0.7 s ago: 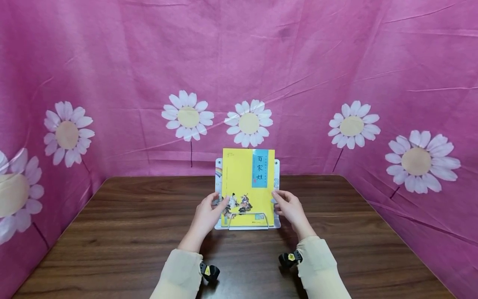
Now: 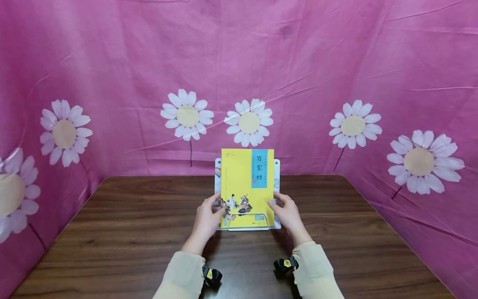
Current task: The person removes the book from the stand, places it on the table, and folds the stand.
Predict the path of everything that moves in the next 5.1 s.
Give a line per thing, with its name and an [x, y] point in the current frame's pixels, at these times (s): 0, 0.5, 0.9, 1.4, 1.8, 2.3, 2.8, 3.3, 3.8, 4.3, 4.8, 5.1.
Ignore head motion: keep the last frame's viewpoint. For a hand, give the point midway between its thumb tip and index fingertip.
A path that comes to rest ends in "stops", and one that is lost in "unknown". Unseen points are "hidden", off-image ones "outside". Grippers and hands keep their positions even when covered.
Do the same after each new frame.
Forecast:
yellow book with blue title panel: [248, 188] [248, 185] [247, 184] [247, 187] [250, 187] [245, 178] [244, 177] [245, 181] [246, 186] [238, 192] [239, 198] [239, 199]
left hand: [226, 202] [226, 200] [225, 198] [226, 199] [227, 198] [219, 190] [220, 189] [220, 192] [220, 196] [209, 198] [211, 202] [211, 203]
right hand: [277, 199] [278, 197] [276, 196] [276, 195] [278, 195] [276, 189] [279, 184] [278, 188] [281, 189] [275, 189] stops

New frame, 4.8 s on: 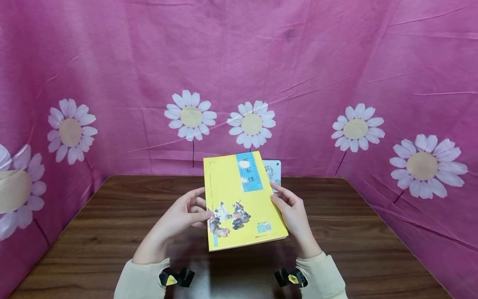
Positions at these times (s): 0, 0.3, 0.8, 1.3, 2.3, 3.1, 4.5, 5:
yellow book with blue title panel: [240, 199] [240, 199] [234, 207] [231, 216] [228, 231] [220, 238] [200, 251] [197, 254]
left hand: [213, 201] [212, 203] [206, 210] [203, 213] [197, 223] [188, 229] [171, 244] [167, 250]
right hand: [277, 191] [276, 191] [270, 198] [266, 207] [262, 214] [253, 220] [236, 244] [231, 253]

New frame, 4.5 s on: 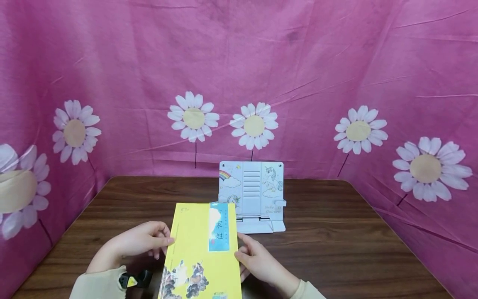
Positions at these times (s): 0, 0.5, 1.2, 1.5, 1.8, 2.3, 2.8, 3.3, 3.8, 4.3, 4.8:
yellow book with blue title panel: [202, 252] [200, 256] [201, 259] [202, 260] [201, 262] [200, 262] [199, 262] [198, 262] [194, 260] [190, 260] [185, 259]
left hand: [173, 245] [170, 251] [171, 255] [172, 255] [171, 257] [170, 259] [170, 259] [167, 260] [164, 260] [159, 258] [156, 258]
right hand: [238, 246] [234, 254] [232, 260] [233, 260] [232, 262] [229, 264] [230, 266] [228, 268] [227, 269] [226, 268] [222, 271]

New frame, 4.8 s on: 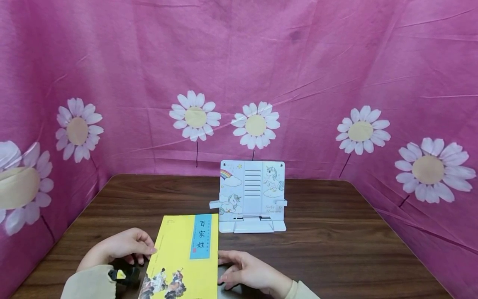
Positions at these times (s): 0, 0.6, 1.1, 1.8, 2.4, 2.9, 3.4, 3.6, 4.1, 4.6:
left hand: [156, 256] [155, 253] [151, 254] [150, 249] [166, 223] [174, 217] [186, 211] [194, 207] [208, 196] [218, 191]
right hand: [222, 270] [218, 272] [216, 273] [222, 268] [235, 249] [247, 238] [265, 222] [271, 218] [281, 212] [288, 209]

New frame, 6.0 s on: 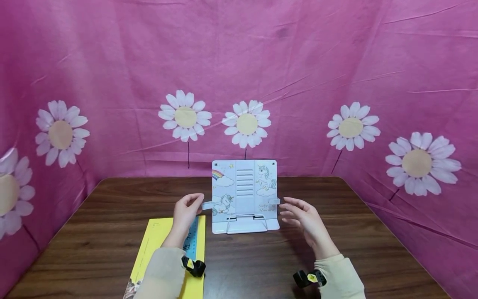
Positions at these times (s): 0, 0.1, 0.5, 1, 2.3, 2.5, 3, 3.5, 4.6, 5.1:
white folding unicorn book stand: [245, 197] [245, 197] [245, 197] [244, 197] [248, 201] [249, 202] [252, 206] [254, 212] [259, 224] [261, 225]
left hand: [206, 196] [205, 198] [208, 201] [210, 203] [218, 211] [220, 214] [226, 220] [232, 230] [246, 255] [245, 249]
right hand: [291, 203] [292, 203] [292, 207] [289, 213] [292, 217] [293, 217] [293, 217] [290, 217] [286, 218] [294, 214]

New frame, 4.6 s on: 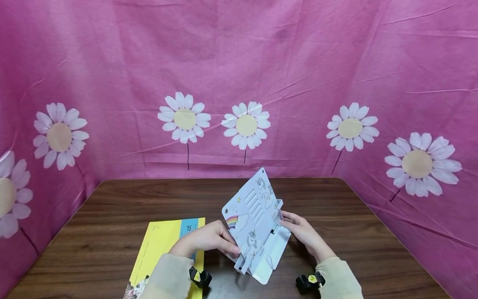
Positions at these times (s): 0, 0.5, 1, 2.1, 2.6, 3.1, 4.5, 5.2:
white folding unicorn book stand: [257, 225] [257, 226] [257, 226] [257, 223] [255, 222] [253, 224] [264, 226] [272, 224]
left hand: [244, 255] [243, 249] [234, 229] [232, 230] [234, 231] [239, 246] [244, 242] [247, 238]
right hand: [285, 219] [293, 215] [278, 212] [252, 233] [257, 231] [260, 232] [270, 218] [302, 212]

